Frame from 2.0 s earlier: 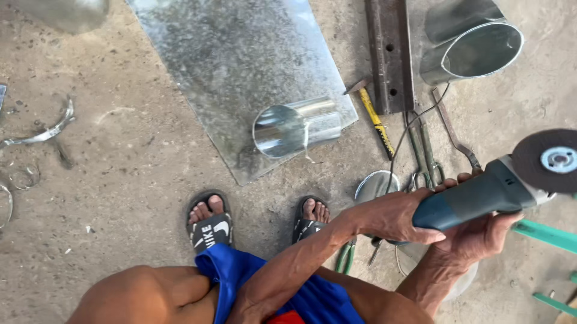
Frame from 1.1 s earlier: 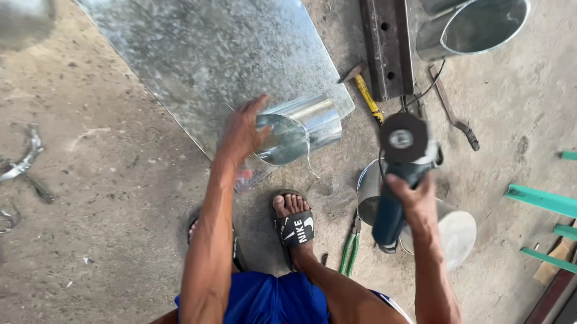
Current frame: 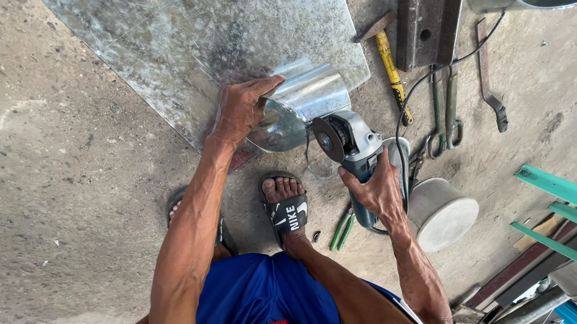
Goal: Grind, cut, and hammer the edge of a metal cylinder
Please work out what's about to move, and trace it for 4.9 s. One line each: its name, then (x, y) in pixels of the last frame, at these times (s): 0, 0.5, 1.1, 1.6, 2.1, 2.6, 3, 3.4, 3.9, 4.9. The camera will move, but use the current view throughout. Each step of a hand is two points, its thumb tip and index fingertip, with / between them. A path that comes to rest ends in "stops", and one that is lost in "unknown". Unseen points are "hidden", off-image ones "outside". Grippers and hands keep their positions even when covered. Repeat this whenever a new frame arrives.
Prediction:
blue angle grinder: (359, 160) (358, 161) (357, 161) (357, 160) (358, 162) (357, 163) (357, 164) (356, 165) (491, 216) (539, 88)
galvanized metal cylinder with ragged slanted rim: (298, 110) (299, 110) (298, 110) (298, 109) (299, 110) (299, 112) (299, 111) (298, 113) (305, 117) (285, 115)
left hand: (267, 100)/(285, 86) (268, 99)/(285, 86) (268, 100)/(287, 87) (268, 102)/(286, 87) (269, 104)/(286, 89) (269, 103)/(286, 90) (268, 104)/(286, 89) (269, 108)/(287, 90) (269, 107)/(285, 87) (248, 126)/(246, 89)
right hand: (339, 175)/(377, 150) (339, 175)/(373, 151) (336, 175)/(379, 151) (337, 172)/(379, 150) (336, 178)/(378, 151) (335, 179)/(376, 152) (334, 179)/(371, 153) (335, 180)/(374, 154) (519, 239)/(469, 198) (558, 89)/(520, 84)

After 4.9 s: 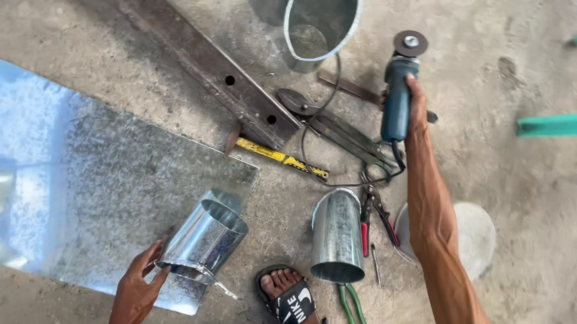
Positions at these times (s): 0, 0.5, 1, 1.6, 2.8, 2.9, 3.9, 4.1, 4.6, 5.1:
galvanized metal cylinder with ragged slanted rim: (204, 241) (201, 239) (203, 232) (205, 239) (209, 232) (209, 231) (211, 228) stops
red-handled tin snips: (374, 214) (374, 214) (374, 214) (372, 211) (238, 297) (237, 292) (239, 287) (239, 285) (240, 285) (243, 283)
left hand: (169, 272)/(160, 244) (166, 269)/(165, 243) (170, 265)/(166, 231) (183, 260)/(172, 231) (166, 257)/(176, 227) (167, 258)/(176, 227) (168, 257)/(176, 228) (169, 258)/(175, 229) (169, 260)/(177, 230) (172, 253)/(179, 229)
right hand: (412, 79)/(388, 90) (409, 70)/(402, 81) unknown

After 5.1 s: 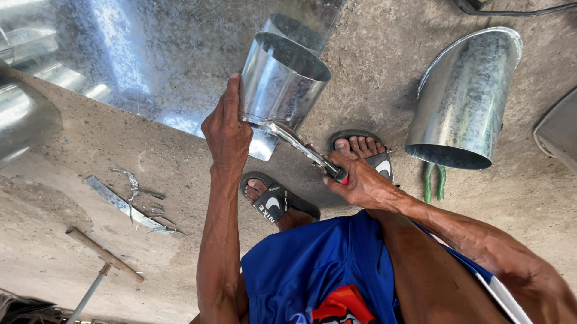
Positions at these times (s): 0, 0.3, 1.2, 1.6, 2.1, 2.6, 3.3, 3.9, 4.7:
galvanized metal cylinder with ragged slanted rim: (282, 83) (278, 89) (261, 113) (261, 113) (262, 114) (270, 110) (276, 116) (263, 132) (285, 110)
red-handled tin snips: (318, 159) (321, 158) (313, 162) (317, 165) (322, 159) (331, 161) (329, 187) (331, 169) (337, 167)
left hand: (233, 112)/(237, 83) (234, 102)/(242, 77) (274, 152)/(276, 152) (280, 149)/(280, 154) (281, 150)/(287, 158) (248, 114)/(248, 119) (253, 116)/(252, 121) (312, 200)/(314, 198) (252, 105)/(256, 114)
right hand: (327, 187)/(328, 179) (337, 187)/(331, 164) (324, 197)/(321, 172) (323, 194)/(323, 166) (330, 190)/(329, 162) (336, 194)/(334, 161) (332, 218)/(324, 199) (331, 199)/(329, 181) (335, 194)/(332, 173)

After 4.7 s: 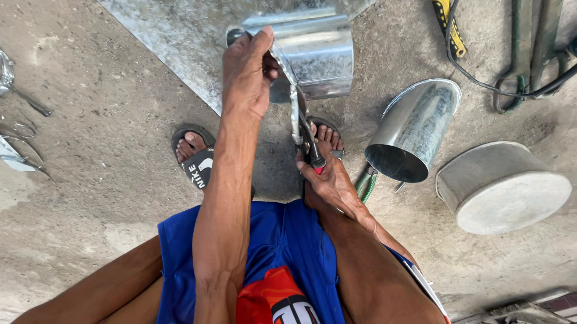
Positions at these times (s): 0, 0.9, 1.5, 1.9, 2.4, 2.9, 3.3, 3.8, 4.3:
galvanized metal cylinder with ragged slanted rim: (298, 59) (304, 49) (304, 52) (301, 50) (303, 49) (308, 51) (306, 55) (304, 58) (308, 65)
red-handled tin snips: (310, 142) (319, 143) (320, 140) (320, 135) (321, 137) (320, 140) (317, 141) (320, 139) (321, 146)
left hand: (269, 35)/(265, 49) (271, 32)/(267, 52) (277, 34)/(265, 57) (279, 40)/(274, 57) (282, 39)/(278, 55) (281, 43)/(273, 60) (272, 39)/(262, 52) (273, 38)/(272, 44) (275, 41)/(278, 43)
right hand: (300, 167)/(302, 147) (307, 169)/(311, 146) (310, 163)/(323, 130) (318, 161)/(323, 133) (312, 162)/(327, 129) (314, 161)/(318, 132) (314, 167)/(315, 151) (313, 163)/(322, 131) (314, 167)/(328, 133)

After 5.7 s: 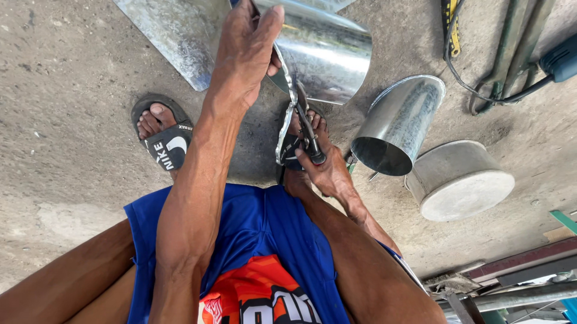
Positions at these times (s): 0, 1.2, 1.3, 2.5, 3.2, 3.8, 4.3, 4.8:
galvanized metal cylinder with ragged slanted rim: (316, 54) (312, 56) (310, 56) (314, 68) (310, 69) (303, 67) (305, 76) (305, 75)
red-handled tin snips: (309, 137) (303, 137) (302, 137) (314, 146) (308, 148) (308, 147) (305, 149) (307, 151)
left hand: (282, 17)/outside (274, 26)/(265, 36) (272, 27)/(268, 27) (274, 40)/(262, 40) (265, 49)/(236, 38) (257, 54)/(235, 38) (264, 56)/(236, 42) (267, 61)/(234, 42)
right hand: (301, 156)/(314, 125) (300, 158)/(299, 144) (300, 157)/(297, 142) (308, 170)/(311, 154) (302, 168)/(302, 158) (304, 167)/(310, 163) (304, 175)/(307, 169) (307, 175)/(308, 165)

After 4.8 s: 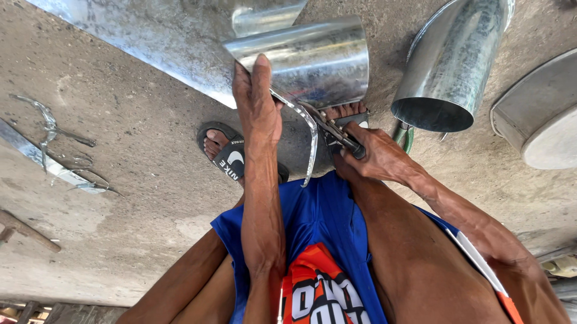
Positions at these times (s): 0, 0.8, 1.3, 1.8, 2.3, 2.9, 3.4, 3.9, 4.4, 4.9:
galvanized metal cylinder with ragged slanted rim: (308, 63) (311, 74) (306, 74) (299, 79) (301, 82) (302, 80) (313, 61) (307, 72) (315, 68) (303, 84)
left hand: (261, 69)/(238, 61) (255, 69)/(249, 64) (257, 76)/(239, 54) (252, 79)/(248, 52) (256, 84)/(243, 57) (251, 85)/(235, 54) (278, 120)/(282, 117) (313, 134)/(293, 119) (272, 132)/(270, 121) (264, 79)/(265, 91)
right hand: (345, 159)/(346, 148) (343, 158)/(346, 150) (337, 168)/(337, 159) (337, 158)/(341, 152) (334, 164)/(337, 157) (339, 151)/(342, 145) (338, 159)/(343, 143) (340, 162)/(344, 148) (341, 160)/(344, 145) (339, 163)/(342, 153)

